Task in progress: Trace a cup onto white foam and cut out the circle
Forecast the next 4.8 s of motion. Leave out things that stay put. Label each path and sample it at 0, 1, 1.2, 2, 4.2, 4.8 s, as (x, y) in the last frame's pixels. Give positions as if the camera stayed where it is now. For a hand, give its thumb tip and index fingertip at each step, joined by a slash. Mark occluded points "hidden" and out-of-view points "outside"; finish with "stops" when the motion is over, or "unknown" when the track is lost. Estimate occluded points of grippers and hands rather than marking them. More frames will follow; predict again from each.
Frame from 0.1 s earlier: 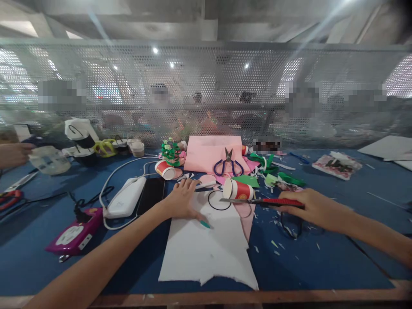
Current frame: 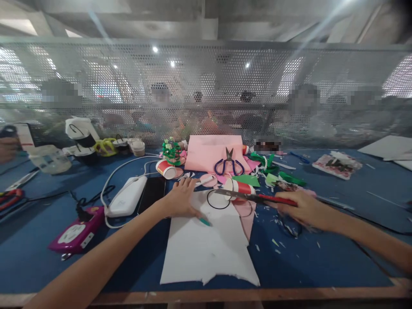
red utility knife: hidden (241, 157) (248, 133) (242, 189) hidden (251, 205)
red and white paper cup: (240, 190) (237, 164) (239, 160) (244, 152) stops
small pink paper piece: (247, 215) (241, 183) (242, 154) (229, 171) stops
left hand: (201, 218)/(201, 183) (202, 218)/(201, 183) (203, 219)/(202, 182) (205, 221)/(204, 188) (202, 226)/(206, 191) (203, 227)/(208, 190)

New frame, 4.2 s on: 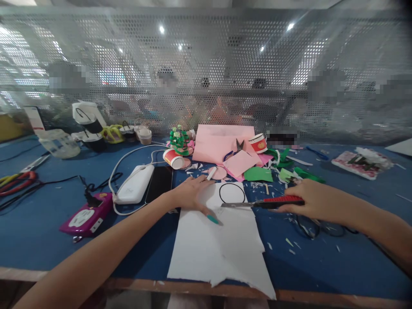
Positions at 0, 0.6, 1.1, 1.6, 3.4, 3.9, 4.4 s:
red utility knife: hidden (265, 201) (264, 199) (262, 203) (294, 204) hidden hidden
large white foam sheet: (219, 239) (219, 239) (219, 239) (219, 239) (219, 239) (219, 239) (227, 227)
left hand: (211, 218)/(215, 183) (212, 219)/(216, 182) (211, 216)/(215, 170) (210, 215)/(216, 181) (211, 215)/(218, 183) (209, 215)/(216, 182) (209, 205)/(213, 169)

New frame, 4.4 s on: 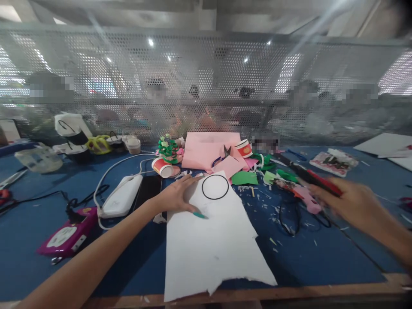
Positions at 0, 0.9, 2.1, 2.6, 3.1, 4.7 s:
red utility knife: hidden (298, 191) (264, 202) (258, 199) (284, 221) hidden
large white foam sheet: (212, 233) (226, 206) (206, 214) (206, 204) stops
left hand: (198, 214)/(201, 177) (201, 190)/(204, 182) (191, 180)/(190, 165) (192, 182)/(184, 166) (191, 181)/(188, 171) (192, 183)/(189, 171)

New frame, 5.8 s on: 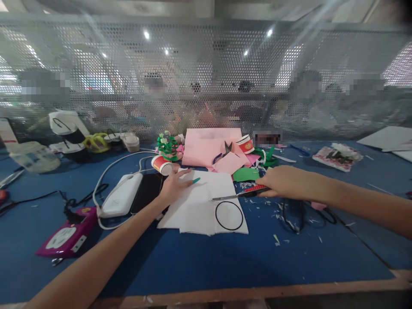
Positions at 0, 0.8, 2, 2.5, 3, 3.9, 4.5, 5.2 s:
red utility knife: (248, 192) (247, 191) (259, 192) (275, 193) (269, 194) (257, 195) (249, 195) (249, 194)
right hand: (259, 194)/(265, 192) (260, 191)/(265, 187) (274, 192)/(275, 189) (288, 194)/(286, 190) unknown

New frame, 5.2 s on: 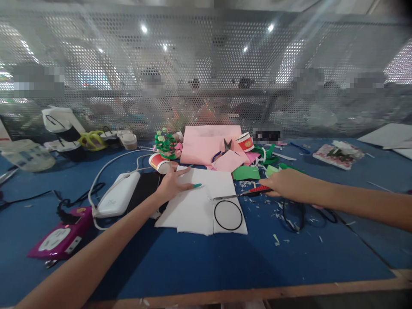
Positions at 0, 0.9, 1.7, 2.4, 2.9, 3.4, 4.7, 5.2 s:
red utility knife: (248, 192) (266, 192) (257, 194) (246, 196) stops
large white foam sheet: (203, 201) (203, 201) (203, 201) (202, 177) (202, 179) (204, 178) (191, 193) (192, 179)
left hand: (194, 185)/(190, 168) (194, 184)/(190, 167) (191, 182)/(188, 166) (177, 167)/(167, 156) (179, 168)/(168, 157) (180, 169)/(170, 157) (187, 177)/(188, 167) (180, 168)/(173, 156)
right hand: (266, 192)/(266, 188) (282, 191)/(284, 190) unknown

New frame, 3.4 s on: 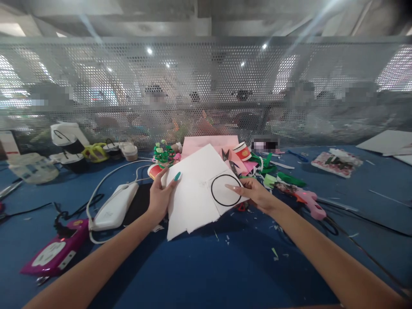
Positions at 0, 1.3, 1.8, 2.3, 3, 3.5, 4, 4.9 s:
large white foam sheet: (201, 189) (188, 204) (189, 191) (207, 206) (216, 230) (208, 231) stops
small foam piece with traced circle: hidden hidden (220, 181) hidden hidden hidden (230, 205) (230, 207)
left hand: (177, 180)/(168, 168) (185, 188)/(186, 178) (178, 179)/(172, 167) (190, 188)/(182, 174) (197, 198)/(198, 194) (199, 195)/(196, 197) stops
right hand: (232, 190)/(224, 185) (233, 203)/(226, 195) (222, 195)/(226, 168) unknown

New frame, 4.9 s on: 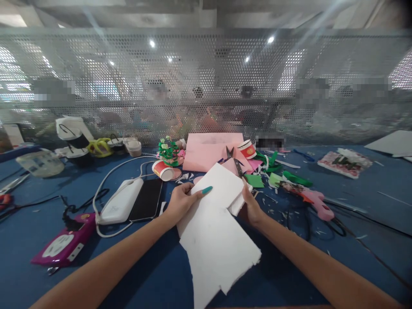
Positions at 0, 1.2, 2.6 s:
large white foam sheet: (216, 228) (198, 193) (217, 155)
small foam piece with traced circle: (237, 204) (266, 186) (240, 187)
left hand: (204, 193)/(201, 193) (185, 179)/(183, 178) (230, 167)/(226, 165)
right hand: (243, 186)/(229, 175) (288, 171)/(259, 167) (256, 167)/(233, 173)

